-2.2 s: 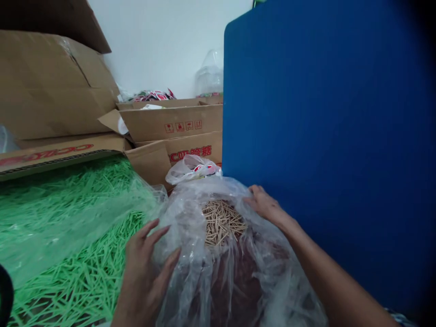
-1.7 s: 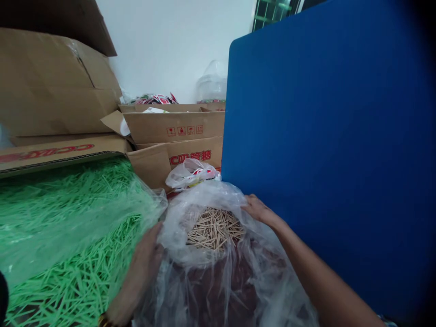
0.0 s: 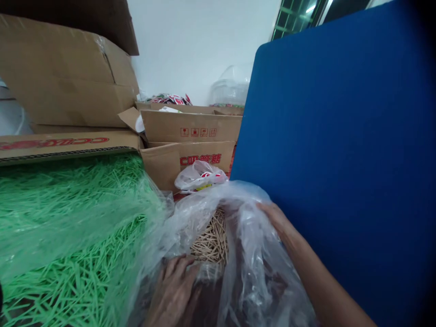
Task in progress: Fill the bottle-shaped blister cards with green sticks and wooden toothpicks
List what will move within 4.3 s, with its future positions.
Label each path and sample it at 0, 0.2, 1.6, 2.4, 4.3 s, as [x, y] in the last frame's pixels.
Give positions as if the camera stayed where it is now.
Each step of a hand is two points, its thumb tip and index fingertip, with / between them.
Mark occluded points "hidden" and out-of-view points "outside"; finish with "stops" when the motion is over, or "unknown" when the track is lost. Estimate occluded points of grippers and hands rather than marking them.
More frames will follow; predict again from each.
left hand: [193, 283]/[204, 266] [193, 278]/[198, 259] [176, 279]/[173, 282] [188, 253]/[170, 237] [178, 227]/[179, 226]
right hand: [256, 204]/[252, 203] [264, 223]/[270, 207] [270, 254]/[267, 251] [229, 218]/[228, 205] [203, 200]/[205, 198]

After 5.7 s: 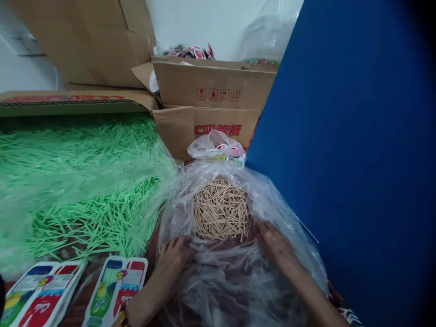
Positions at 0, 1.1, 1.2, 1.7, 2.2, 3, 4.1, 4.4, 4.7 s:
green and red bottle-shaped card: [117, 292] [117, 292] [116, 299] [119, 299] [110, 316] [138, 316] [163, 307] [186, 302] [182, 319]
left hand: [194, 263]/[196, 256] [110, 290]/[118, 279] [90, 301]/[92, 283] [100, 304]/[93, 282] [86, 311]/[98, 290] [143, 298]/[146, 297] [170, 293]/[164, 299] [192, 304]/[200, 294] [189, 316]/[203, 287]
right hand: [260, 233]/[255, 223] [162, 288]/[153, 282] [135, 297]/[126, 298] [130, 274]/[131, 281] [122, 278]/[126, 285] [148, 284]/[154, 293] [213, 220]/[215, 217] [216, 219]/[214, 217] [217, 213]/[214, 218]

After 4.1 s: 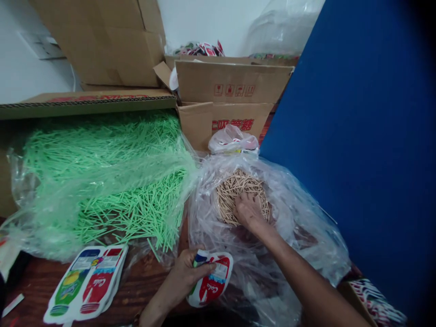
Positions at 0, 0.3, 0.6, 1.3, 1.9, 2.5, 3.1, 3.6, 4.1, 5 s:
green and red bottle-shaped card: [208, 278] [225, 276] [222, 291] [212, 286] [204, 288] [206, 287] [226, 289] [223, 291] [224, 295] [210, 290]
small bunch of wooden sticks: hidden [244, 198] [244, 199] [238, 207] [237, 233] [237, 232] [238, 255] [236, 260] [234, 263] [249, 228]
left hand: [216, 264]/[210, 270] [235, 273]/[240, 266] [231, 285]/[237, 263] [223, 272]/[219, 280] [211, 271]/[210, 279] [212, 270]/[210, 278] [232, 289]/[240, 292] [228, 290]/[237, 291] [229, 292]/[237, 295] [214, 275]/[207, 287]
right hand: [237, 207]/[238, 205] [240, 206]/[236, 205] [241, 200]/[238, 205] [235, 202]/[235, 207] [234, 236]/[230, 238] [240, 233]/[234, 234] [233, 257]/[230, 266] [231, 263]/[228, 269] [228, 264]/[223, 273] [249, 234]/[249, 233]

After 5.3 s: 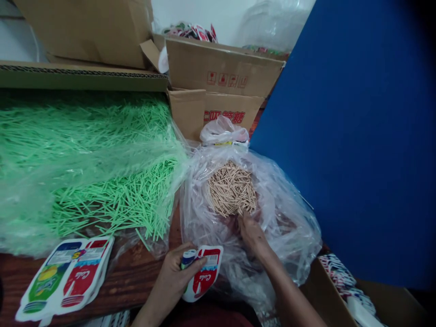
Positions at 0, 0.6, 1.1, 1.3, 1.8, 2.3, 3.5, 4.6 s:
green and red bottle-shaped card: [201, 272] [200, 269] [202, 259] [205, 257] [204, 258] [207, 256] [214, 255] [213, 245]
small bunch of wooden sticks: [241, 213] [240, 220] [217, 230] [220, 225] [218, 225] [220, 226] [237, 224] [221, 238]
left hand: [205, 260]/[200, 266] [205, 253]/[202, 258] [214, 243]/[212, 247] [216, 247]/[214, 244] [215, 246]/[214, 247] [215, 244]/[218, 246] [221, 247]/[223, 245] [219, 231]/[220, 232]
right hand: [240, 217]/[237, 218] [235, 222]/[232, 226] [217, 235]/[214, 239] [217, 233]/[217, 237] [218, 233]/[217, 239] [219, 232]/[219, 236] [235, 218]/[229, 219] [230, 227]/[218, 227]

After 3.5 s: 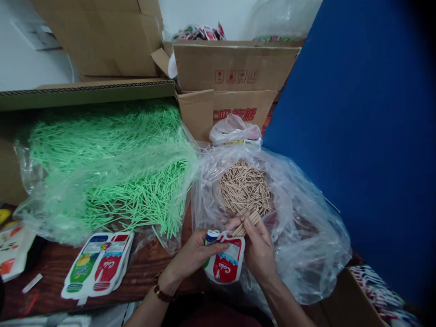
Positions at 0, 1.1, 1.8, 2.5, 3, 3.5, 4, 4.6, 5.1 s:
green and red bottle-shaped card: [223, 256] [222, 246] [209, 243] [178, 248] [159, 276] [188, 250] [193, 248] [328, 208] hidden
small bunch of wooden sticks: [246, 225] [230, 239] [218, 233] [191, 235] [175, 258] [201, 234] [206, 235] [351, 207] hidden
left hand: [230, 248]/[233, 246] [228, 232]/[229, 233] [211, 226]/[210, 230] [173, 240]/[175, 232] [153, 267]/[159, 258] [174, 250]/[181, 238] [173, 257]/[177, 244] [189, 262]/[193, 248] [195, 264]/[198, 253]
right hand: [244, 220]/[238, 220] [239, 228]/[227, 228] [214, 239]/[214, 225] [188, 244]/[189, 231] [169, 267]/[170, 259] [196, 239]/[198, 235] [205, 239]/[208, 242] [344, 209]/[345, 214] unknown

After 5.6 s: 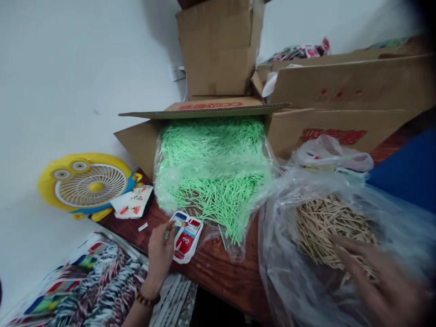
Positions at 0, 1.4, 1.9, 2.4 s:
small bunch of green sticks: hidden [226, 199] [219, 189] [214, 197]
left hand: [177, 229]/[177, 224] [173, 220]/[171, 222] [171, 218]/[169, 222] [168, 221]/[165, 223]
right hand: [317, 250]/[307, 240] [222, 204]/[220, 206] [217, 191]/[216, 196] [210, 201]/[210, 201]

